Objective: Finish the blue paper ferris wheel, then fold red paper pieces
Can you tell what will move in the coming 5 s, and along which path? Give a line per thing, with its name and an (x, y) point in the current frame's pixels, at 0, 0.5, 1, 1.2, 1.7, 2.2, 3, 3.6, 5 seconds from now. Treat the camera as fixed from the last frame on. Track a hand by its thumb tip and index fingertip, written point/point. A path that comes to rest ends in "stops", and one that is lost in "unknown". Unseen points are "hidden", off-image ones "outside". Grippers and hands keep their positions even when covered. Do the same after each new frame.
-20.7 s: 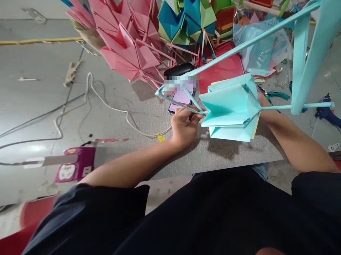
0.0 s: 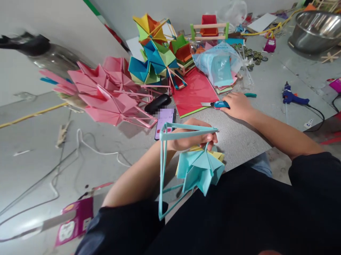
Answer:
light blue paper ferris wheel: (192, 166) (179, 148) (166, 128) (179, 121) (142, 132) (163, 138) (165, 139) (165, 139) (167, 138)
dark blue hot glue gun: (293, 96) (293, 96) (290, 96) (285, 96) (238, 110) (233, 123) (231, 128) (233, 129) (233, 131)
right hand: (220, 109)/(221, 104) (237, 87)/(237, 86) (296, 100)/(293, 90) (288, 100)/(284, 94) (234, 122)/(230, 124) (238, 132)/(225, 133) (233, 139)/(225, 141) (231, 142)/(235, 142) (230, 143)/(233, 142)

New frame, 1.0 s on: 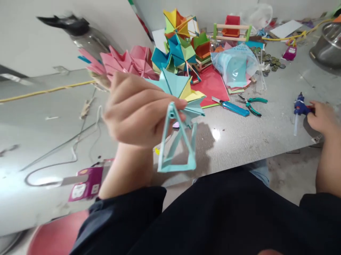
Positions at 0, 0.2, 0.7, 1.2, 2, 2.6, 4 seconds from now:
light blue paper ferris wheel: (178, 117) (190, 113) (156, 117) (172, 126) (174, 127) stops
dark blue hot glue gun: (302, 108) (296, 107) (247, 112) (240, 124) (237, 128) (239, 130) (238, 132)
left hand: (177, 116)/(179, 106) (190, 111)/(191, 106) (171, 117)/(181, 121) (190, 131)/(199, 128) (192, 132)/(201, 129) (196, 129)/(197, 130) (194, 134)/(201, 133)
right hand: (308, 113)/(306, 103) (299, 112)/(296, 105) (241, 123)/(236, 124) (244, 133)/(230, 132) (238, 138)/(228, 140) (235, 141)/(238, 143) (233, 142)/(236, 142)

